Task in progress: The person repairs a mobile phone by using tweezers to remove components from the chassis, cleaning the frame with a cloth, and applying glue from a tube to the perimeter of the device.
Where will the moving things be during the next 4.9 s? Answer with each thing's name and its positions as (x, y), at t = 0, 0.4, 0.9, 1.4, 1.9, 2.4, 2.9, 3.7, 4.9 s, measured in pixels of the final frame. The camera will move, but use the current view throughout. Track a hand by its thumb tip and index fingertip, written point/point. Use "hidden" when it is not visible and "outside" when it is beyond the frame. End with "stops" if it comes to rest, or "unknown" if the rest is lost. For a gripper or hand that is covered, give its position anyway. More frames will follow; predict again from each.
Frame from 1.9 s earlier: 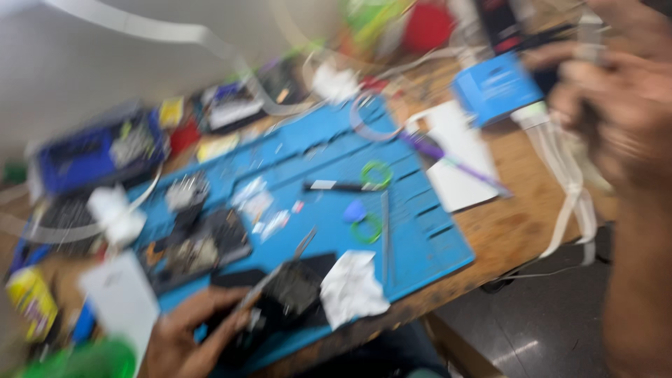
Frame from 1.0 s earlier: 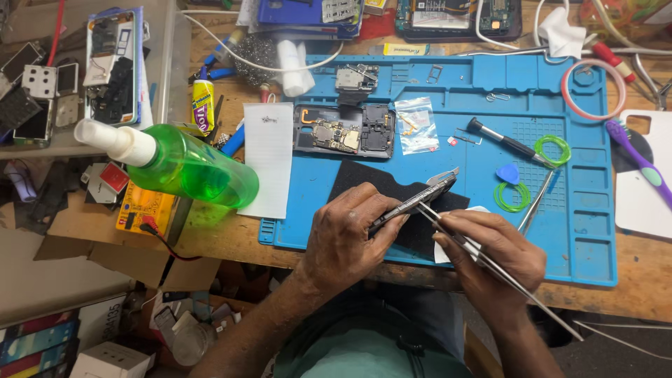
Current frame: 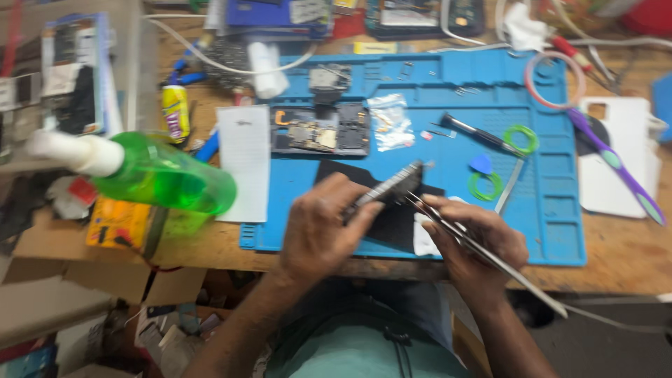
phone display frame: (386, 191) (374, 201) (379, 190) (379, 190) (378, 195) (401, 203) stops
long perforated steel tweezers: (485, 255) (522, 237) (528, 241) (543, 241) (539, 240) (481, 274) (470, 280) (464, 281) (470, 277)
left hand: (375, 208)/(367, 198) (359, 195)/(347, 182) (449, 231)/(464, 205) (432, 216)/(424, 176) (369, 232)/(343, 178) (385, 221)/(381, 207) (388, 223)/(387, 203) stops
right hand: (428, 225)/(446, 208) (486, 231)/(481, 202) (469, 231)/(478, 214) (494, 228)/(496, 217) (496, 225)/(500, 211) (428, 232)/(435, 222) (418, 234)/(422, 226) stops

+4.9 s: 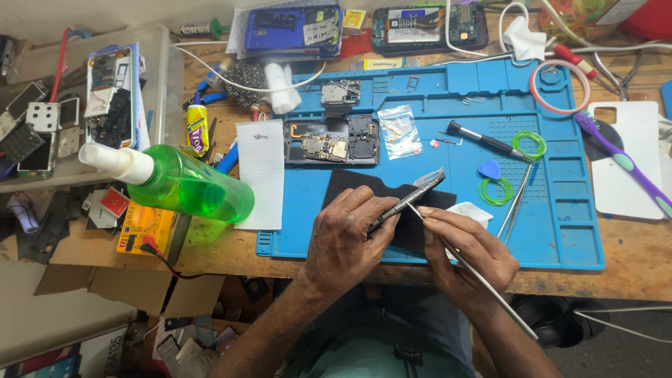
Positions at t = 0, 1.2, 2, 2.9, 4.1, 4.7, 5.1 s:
long perforated steel tweezers: (472, 271) (492, 240) (501, 245) (487, 258) (491, 254) (468, 266) (467, 268)
right hand: (421, 228)/(425, 220) (422, 215)/(425, 201) (434, 213)/(439, 203) (429, 216)/(434, 208) (433, 217)/(440, 209) (427, 221)/(435, 214) (429, 221)/(437, 216)

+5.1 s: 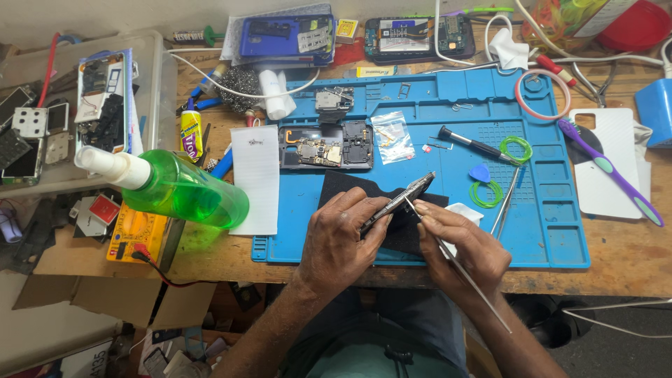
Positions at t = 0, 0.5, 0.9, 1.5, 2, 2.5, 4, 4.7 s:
long perforated steel tweezers: (459, 266) (463, 258) (459, 262) (459, 263) (465, 255) (467, 254) (459, 259) (464, 260)

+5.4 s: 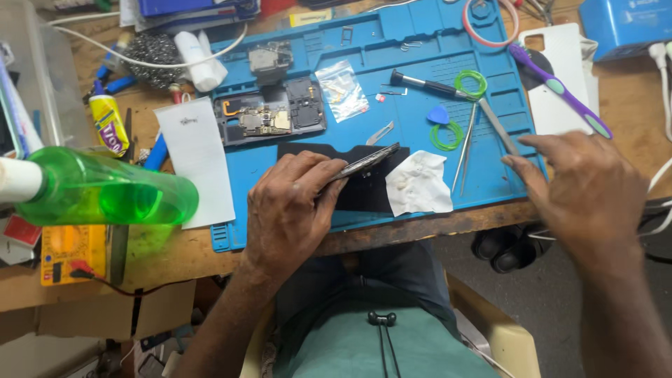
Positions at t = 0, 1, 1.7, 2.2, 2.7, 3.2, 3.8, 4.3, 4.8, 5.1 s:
phone display frame: (359, 168) (355, 170) (338, 172) (352, 170) (347, 172) (348, 173) (348, 171) (342, 171) (350, 171) (349, 174)
long perforated steel tweezers: (508, 142) (480, 135) stops
white cleaning cloth: (418, 184) (449, 162) (352, 184) (388, 151) (379, 178) (374, 174) (376, 176) (357, 185) (368, 174) (376, 182)
right hand: (505, 171)/(518, 154) (467, 143)/(467, 125) (365, 163)/(366, 157) (408, 157)/(404, 148) (370, 160)/(368, 152) (364, 161)/(367, 152) (379, 157)/(380, 151) (370, 162)/(368, 158) (395, 161)/(389, 153) (376, 162)/(379, 157)

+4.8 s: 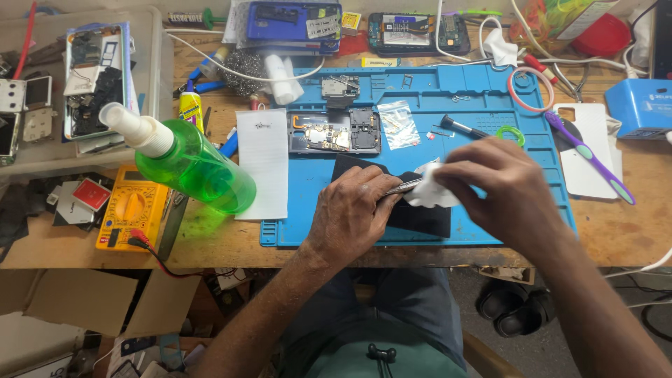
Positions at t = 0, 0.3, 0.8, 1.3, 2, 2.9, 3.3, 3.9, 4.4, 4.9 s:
phone display frame: (403, 188) (402, 190) (396, 193) (411, 180) (402, 187) (419, 186) (422, 185) (418, 185) (412, 189) (409, 195)
white cleaning cloth: (430, 186) (433, 195) (420, 198) (434, 187) (422, 193) (427, 203) (459, 179) (422, 198) (414, 192) (423, 173)
left hand: (398, 195)/(396, 185) (398, 198)/(397, 187) (400, 197)/(398, 187) (401, 198)/(398, 187) (398, 199)/(395, 189) (410, 205)/(406, 193) stops
right hand: (445, 184)/(442, 176) (427, 184)/(429, 180) (430, 187)/(429, 180) (450, 189)/(448, 177) (427, 190)/(422, 173) (433, 181)/(435, 176) (468, 168)/(470, 157) (425, 196)/(428, 183) (418, 207)/(419, 189) (429, 189)/(427, 180)

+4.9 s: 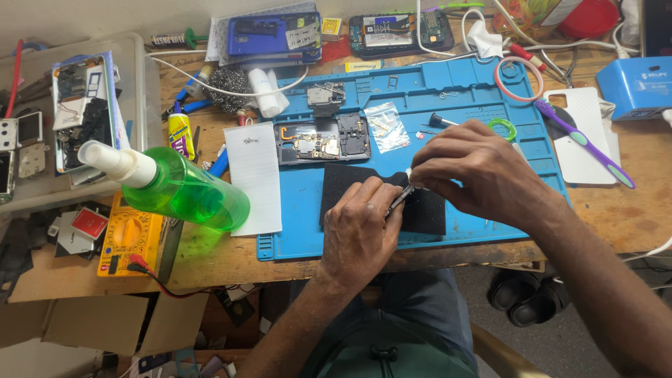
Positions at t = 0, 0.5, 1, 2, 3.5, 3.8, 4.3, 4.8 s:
phone display frame: (402, 196) (390, 195) (382, 197) (383, 197) (395, 179) (398, 176) stops
long perforated steel tweezers: (520, 152) (520, 152) (520, 152) (520, 152) (540, 181) (567, 175) (591, 206) (515, 181)
white cleaning cloth: (412, 174) (430, 183) (411, 196) (408, 204) (467, 206) stops
left hand: (402, 204)/(397, 195) (392, 201)/(391, 190) (391, 200)/(389, 190) (391, 202)/(389, 191) (385, 194)/(384, 176) stops
right hand: (421, 189)/(418, 180) (419, 183)/(419, 178) (416, 189)/(408, 180) (416, 186)/(411, 182) (538, 178)/(539, 169) (565, 196)/(571, 175) (588, 192)/(592, 184) (505, 182)/(506, 182)

